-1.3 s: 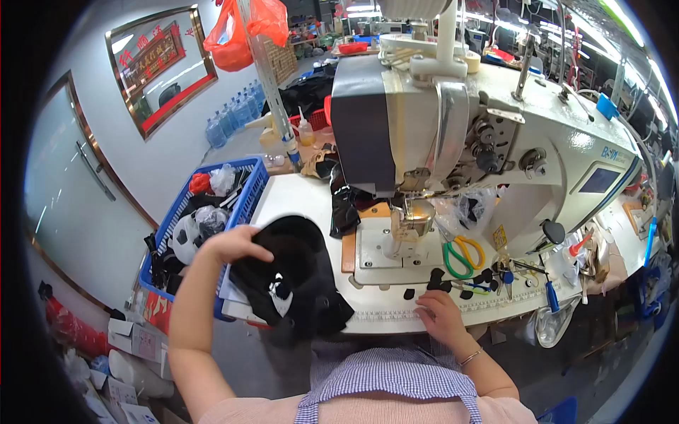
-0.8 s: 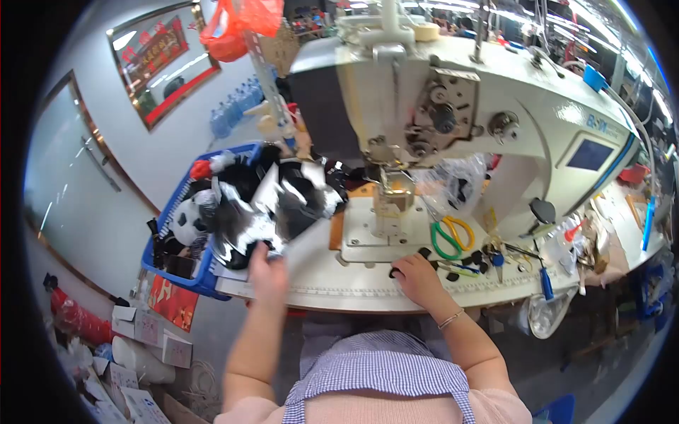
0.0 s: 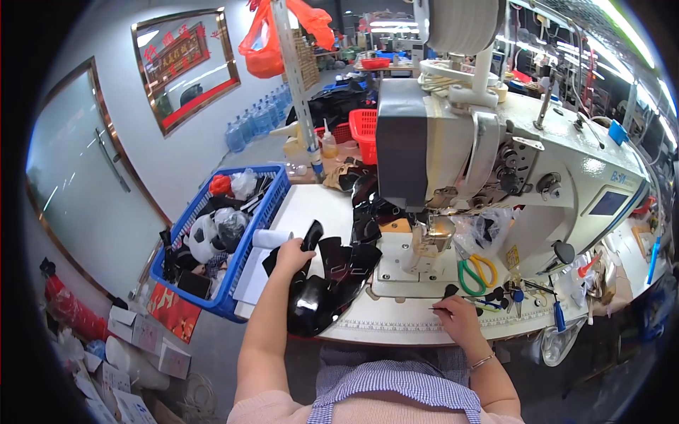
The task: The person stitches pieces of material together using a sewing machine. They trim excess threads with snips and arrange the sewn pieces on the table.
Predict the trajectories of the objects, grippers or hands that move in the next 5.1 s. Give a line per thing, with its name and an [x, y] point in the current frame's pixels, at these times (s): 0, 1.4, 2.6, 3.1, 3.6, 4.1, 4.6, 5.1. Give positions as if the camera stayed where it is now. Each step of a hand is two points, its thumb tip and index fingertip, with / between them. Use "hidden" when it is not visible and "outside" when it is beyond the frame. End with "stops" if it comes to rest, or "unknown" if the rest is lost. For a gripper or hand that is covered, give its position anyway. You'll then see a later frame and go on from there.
glossy black shoe upper: [306, 270] [382, 301] [437, 282] [433, 277] [431, 273] [429, 240] [427, 248] [425, 247]
small black tab: [438, 310] [385, 293] hidden hidden hidden hidden hidden hidden
left hand: [311, 255]/[302, 249] [375, 291]/[377, 284] [421, 225]/[421, 219] [417, 228]/[417, 219] [412, 225]/[412, 215] [426, 232]/[422, 221] [417, 234]/[421, 233] [413, 222]/[419, 221]
right hand: [437, 314]/[437, 307] [388, 298]/[389, 294] [437, 262]/[437, 260] [432, 258]/[430, 255] [432, 252]/[433, 250] [458, 256]/[455, 244] [447, 243]/[446, 230] [445, 258]/[439, 249]

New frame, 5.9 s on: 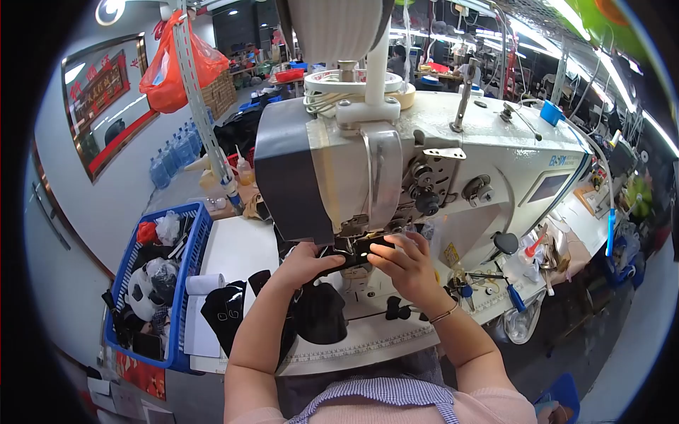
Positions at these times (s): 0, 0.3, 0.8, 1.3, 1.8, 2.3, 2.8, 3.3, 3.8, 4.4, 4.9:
glossy black shoe upper: [329, 291] [329, 305] [363, 307] [364, 294] [314, 333] [305, 277] [301, 242] stops
glossy black shoe upper: hidden hidden hidden hidden hidden hidden hidden [225, 318] [213, 304] [222, 308] [220, 308]
small black tab: hidden hidden hidden hidden hidden [392, 306] [395, 292] [407, 280] [409, 284] [410, 291] [400, 295]
left hand: [344, 262]/[341, 249] [340, 254]/[341, 244] [342, 270]/[349, 269] [349, 277]/[353, 270] [288, 282]/[294, 269] [265, 187]/[272, 185] [232, 303]/[221, 295] [230, 325]/[200, 310] [207, 309]/[195, 296] [225, 313]/[208, 307] [222, 312]/[198, 297]
right hand: [387, 264]/[375, 257] [384, 253]/[371, 244] [428, 259]/[418, 251] [486, 253]/[500, 241] [427, 291]/[427, 286] [397, 307]/[393, 299] [407, 289]/[402, 282] [419, 276]/[417, 270] [428, 272]/[426, 263] [404, 291]/[404, 286] [403, 298]/[402, 294]

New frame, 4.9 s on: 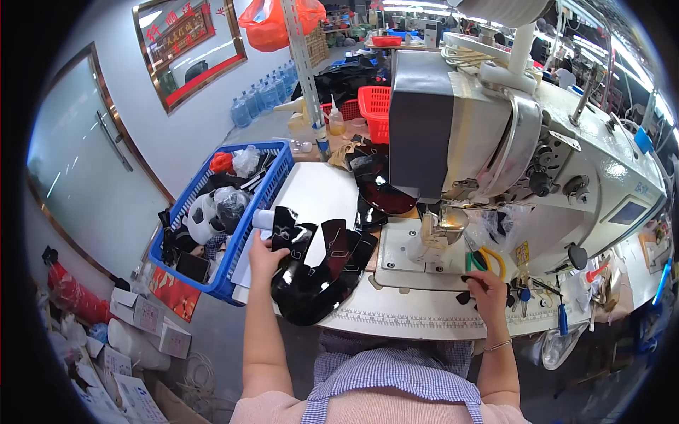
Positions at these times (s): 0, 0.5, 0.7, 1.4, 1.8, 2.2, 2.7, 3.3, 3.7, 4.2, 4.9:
glossy black shoe upper: [284, 246] [366, 266] [391, 282] [390, 287] [395, 264] [443, 266] [441, 271] [448, 262] [459, 231] [458, 231] [431, 283]
small black tab: [468, 278] [415, 284] [395, 280] [393, 287] hidden hidden hidden hidden hidden hidden hidden
left hand: [285, 249]/[264, 231] [362, 275]/[333, 226] [388, 294]/[378, 259] [387, 286]/[385, 270] [393, 259]/[392, 244] [422, 216]/[421, 208] [428, 219]/[428, 209] [423, 211]/[420, 195] [430, 221]/[427, 219] [431, 220]/[429, 219] [410, 282]/[404, 279]
right hand: [470, 282]/[470, 277] [423, 284]/[424, 278] [401, 286]/[404, 281] [398, 289]/[411, 280] [410, 298]/[409, 285] [447, 252]/[447, 249] [443, 257]/[444, 251] [456, 244]/[457, 238] [564, 244]/[568, 239] [654, 218]/[658, 213] [593, 261]/[601, 256]

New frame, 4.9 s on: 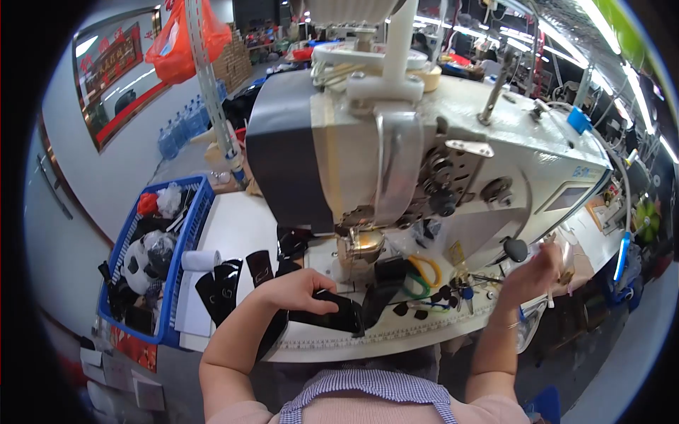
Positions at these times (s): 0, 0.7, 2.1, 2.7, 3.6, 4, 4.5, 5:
glossy black shoe upper: [355, 307] [334, 303] [306, 309] [305, 303] [306, 299] [305, 299] [322, 277] [349, 268]
left hand: [333, 310]/[327, 308] [316, 286]/[318, 277] [300, 303]/[300, 290] [302, 302]/[302, 291] [310, 306]/[306, 297] [311, 307]/[306, 297] [317, 256]/[317, 246] [342, 246]/[342, 236]
right hand: [533, 254]/[542, 248] [338, 281]/[334, 274] [345, 301]/[338, 292] [325, 319]/[326, 314] [321, 313]/[325, 306] [321, 312]/[325, 308] [435, 243]/[424, 242] [374, 254]/[383, 235]

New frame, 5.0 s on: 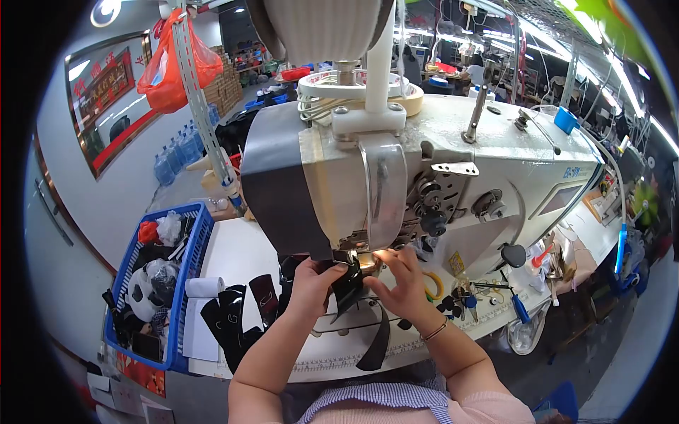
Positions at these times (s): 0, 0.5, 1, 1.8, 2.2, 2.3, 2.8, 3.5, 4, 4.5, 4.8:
glossy black shoe upper: [350, 288] [346, 286] [348, 283] [345, 284] [347, 274] [350, 276] [344, 278] stops
left hand: [342, 267]/[341, 258] [341, 264]/[341, 253] [339, 261]/[337, 246] [338, 260]/[334, 242] [320, 261]/[309, 237] [337, 270]/[328, 247] [343, 266]/[342, 258] [339, 264]/[342, 255] [334, 258]/[335, 255] [388, 408]/[369, 391] outside
right hand: [373, 273]/[381, 254] [369, 268]/[364, 255] [365, 269]/[364, 256] [337, 308]/[350, 281] [406, 256]/[399, 248] [404, 258]/[396, 248] [381, 285]/[372, 275] [391, 263]/[371, 252] [406, 285]/[396, 275] [433, 421]/[413, 414] unknown

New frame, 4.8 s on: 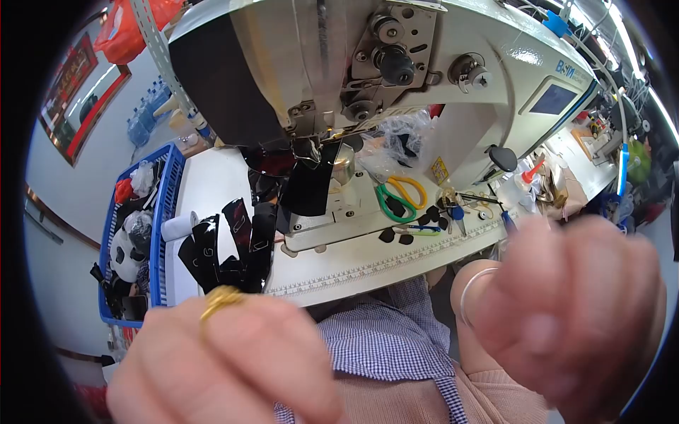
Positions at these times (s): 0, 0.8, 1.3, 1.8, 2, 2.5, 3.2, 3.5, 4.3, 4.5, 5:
glossy black shoe upper: [310, 182] [310, 182] [310, 182] [306, 181] [306, 177] [267, 185] [250, 206] stops
small thread snips: [418, 229] [418, 229] [418, 229] [418, 229] [418, 229] [418, 229] [434, 220] [403, 205] [376, 220] [396, 255] [358, 228]

